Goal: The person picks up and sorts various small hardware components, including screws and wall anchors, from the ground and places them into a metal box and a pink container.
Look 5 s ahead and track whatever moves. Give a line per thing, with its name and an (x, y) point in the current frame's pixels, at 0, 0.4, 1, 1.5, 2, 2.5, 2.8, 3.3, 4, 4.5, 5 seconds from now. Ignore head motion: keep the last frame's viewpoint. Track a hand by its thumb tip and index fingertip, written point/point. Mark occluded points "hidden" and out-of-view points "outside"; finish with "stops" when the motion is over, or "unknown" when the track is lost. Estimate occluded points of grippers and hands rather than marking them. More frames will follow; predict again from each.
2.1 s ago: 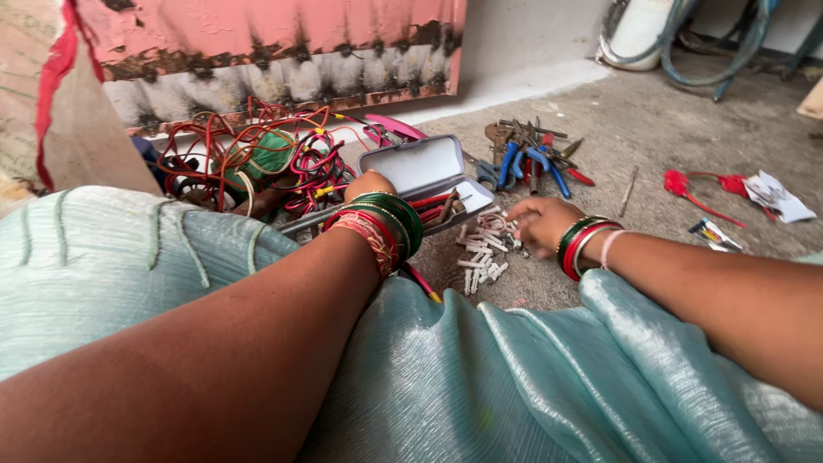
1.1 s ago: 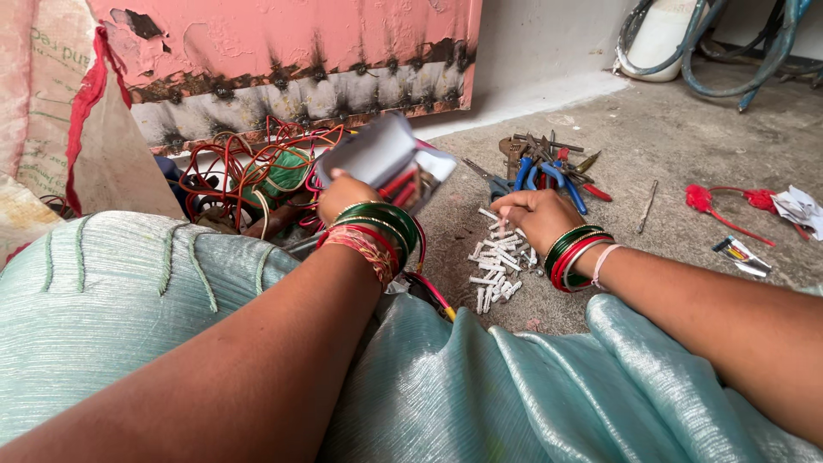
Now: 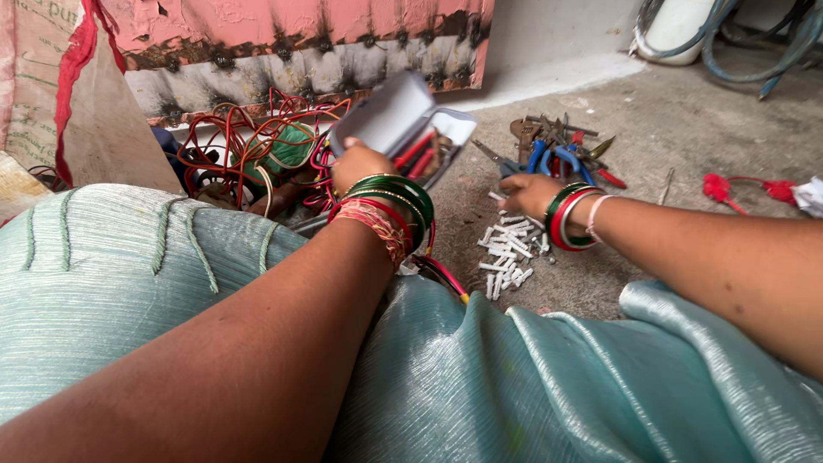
grey metal box with hinged lid: (404, 134) (437, 146) (441, 150) (437, 154) (429, 145) (434, 144) (438, 145) (432, 148) (398, 165) (408, 163) (418, 156)
pink hinged case: (408, 108) (408, 108) (408, 108) (408, 108) (408, 108) (408, 108) (408, 108) (425, 96) (401, 153) (457, 192) (413, 196)
left hand: (345, 139)/(369, 164) (377, 146)/(396, 171) (382, 149)/(406, 177) (383, 148)/(402, 174) (380, 145)/(402, 168) (382, 143)/(402, 167) (382, 146)/(401, 169) (379, 147)/(399, 170) (346, 164)/(369, 185) (354, 159)/(379, 181) (363, 159)/(389, 181)
right hand: (498, 205)/(497, 186) (500, 217)/(495, 192) (479, 229)/(472, 207) (506, 212)/(501, 192) (487, 164)/(491, 161) (462, 134)/(466, 130) (463, 135)/(468, 131) (463, 141)/(470, 136) (478, 197)/(480, 191) (519, 185)/(515, 214) (540, 168)/(521, 192)

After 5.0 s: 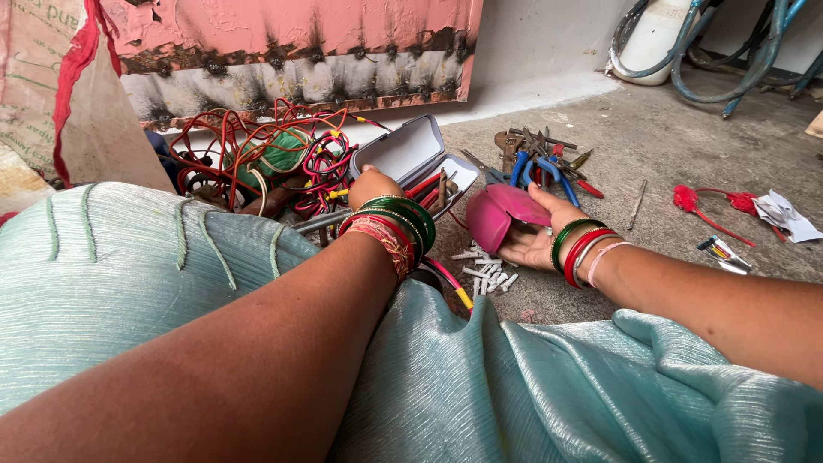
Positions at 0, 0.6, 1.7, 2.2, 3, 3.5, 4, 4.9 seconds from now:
pink hinged case: (504, 215) (517, 186) (528, 206) (602, 182) (597, 272) (607, 271) (594, 275) (594, 280)
right hand: (531, 182)/(512, 204) (556, 161)/(522, 179) (551, 198)/(551, 204) (596, 179)/(609, 189) (573, 293)/(598, 287) (599, 275)/(586, 268) (588, 301)/(597, 307) (604, 285)/(607, 287)

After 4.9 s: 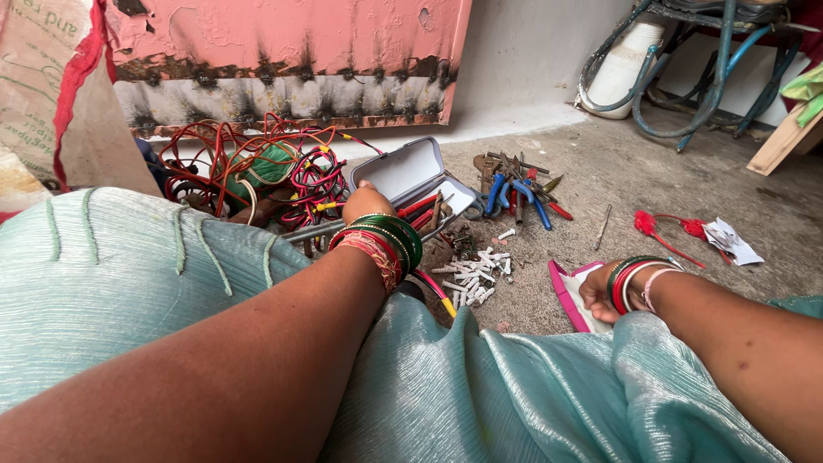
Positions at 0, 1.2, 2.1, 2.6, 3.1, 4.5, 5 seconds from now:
grey metal box with hinged lid: (414, 188) (417, 187) (429, 182) (398, 180) (393, 174) (406, 174) (428, 165)
left hand: (356, 182)/(381, 205) (362, 181)/(385, 206) (376, 177)/(392, 203) (370, 191)/(365, 202) (351, 182)/(370, 201) (358, 171)/(383, 191) (365, 171)/(384, 191)
right hand: (584, 298)/(586, 301) (552, 307)/(584, 310) (532, 251)/(561, 254) (491, 235)/(508, 219) (453, 235)/(455, 223) (441, 228)/(435, 231) (474, 238)/(485, 236)

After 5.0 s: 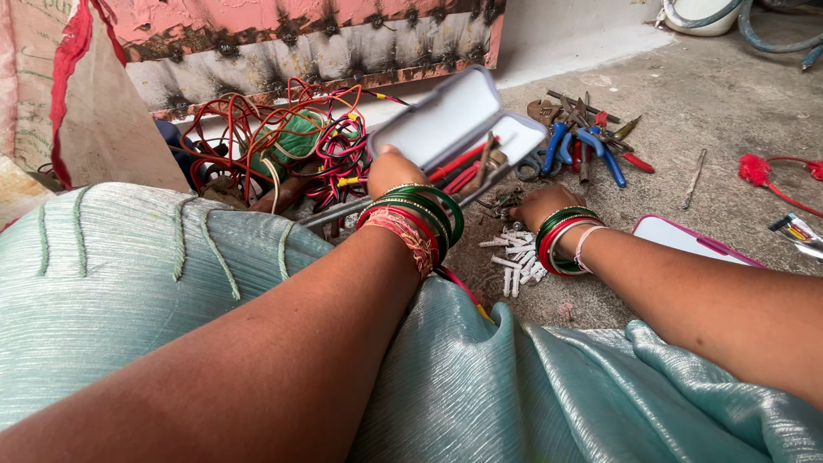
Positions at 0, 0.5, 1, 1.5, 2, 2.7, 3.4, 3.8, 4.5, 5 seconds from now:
grey metal box with hinged lid: (455, 135) (458, 152) (457, 162) (443, 164) (449, 163) (451, 165) (457, 168) stops
small green circuit board: (507, 199) (519, 192) (640, 216) (632, 289) (634, 291) hidden hidden hidden hidden hidden
left hand: (382, 149)/(406, 169) (385, 155)/(412, 178) (387, 158)/(418, 182) (376, 158)/(403, 188) (381, 155)/(413, 179) (383, 160)/(416, 183) (391, 166)/(417, 189) stops
right hand: (515, 215)/(528, 211) (529, 186)/(534, 184) (654, 202)/(647, 207) (636, 296)/(645, 293) (634, 298)/(647, 290) (631, 267)/(646, 271) (544, 273)/(533, 266) (550, 226)/(542, 227) (521, 164)/(520, 162) (564, 140)/(553, 148)

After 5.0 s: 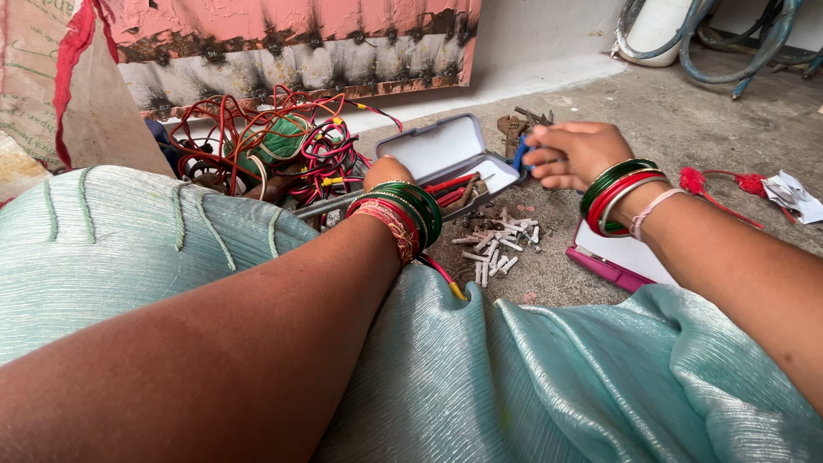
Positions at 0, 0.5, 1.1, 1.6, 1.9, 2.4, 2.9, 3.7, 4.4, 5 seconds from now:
grey metal box with hinged lid: (446, 165) (442, 167) (419, 162) (407, 155) (417, 146) (408, 143) (418, 143) (421, 154) (435, 166) (437, 163)
left hand: (378, 164)/(408, 183) (376, 165)/(407, 184) (367, 161)/(382, 188) (356, 165)/(368, 183) (364, 152)/(379, 174) (351, 148)/(378, 176) (358, 146)/(389, 173) (375, 157)/(375, 173) (383, 158)/(392, 182) (380, 157)/(401, 188)
right hand: (534, 135)/(526, 143) (522, 202)/(519, 203) (487, 236)/(500, 204) (474, 212)/(477, 194) (459, 203)/(472, 177) (483, 220)/(474, 212) (481, 211)/(495, 218) (514, 224)/(514, 201) (533, 253)/(509, 253) (531, 256)/(507, 261)

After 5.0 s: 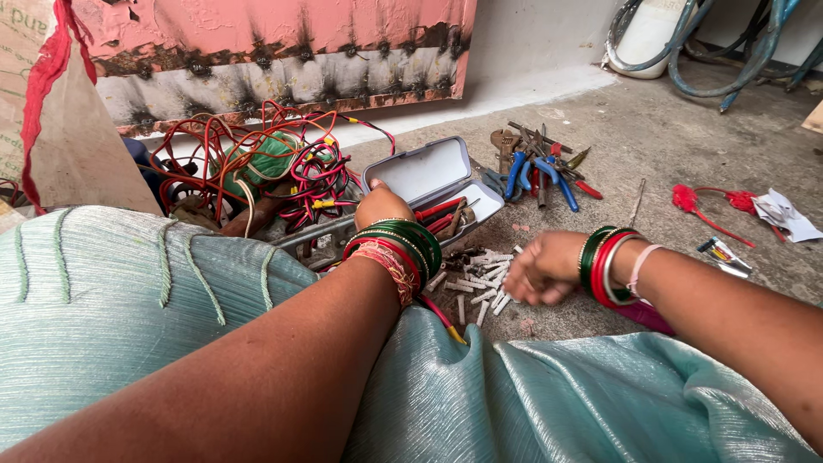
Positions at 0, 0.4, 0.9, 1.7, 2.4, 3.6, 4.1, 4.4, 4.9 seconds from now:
grey metal box with hinged lid: (432, 190) (430, 198) (431, 194) (439, 198) (441, 198) (430, 191) (414, 188) (430, 191) (424, 193)
left hand: (372, 184)/(395, 215) (368, 185)/(394, 215) (369, 184)/(389, 212) (373, 188)/(394, 215) (378, 188)/(398, 212) (363, 185)/(389, 211) (350, 185)/(377, 215) (361, 188)/(385, 217) (361, 189)/(388, 215)
right hand: (532, 291)/(507, 295) (533, 297)/(512, 300) (518, 247)/(510, 237) (505, 254)/(498, 248) (509, 255)/(503, 245) (525, 252)/(521, 244) (500, 265)/(497, 264) (490, 279)/(499, 280) (502, 200)/(504, 208)

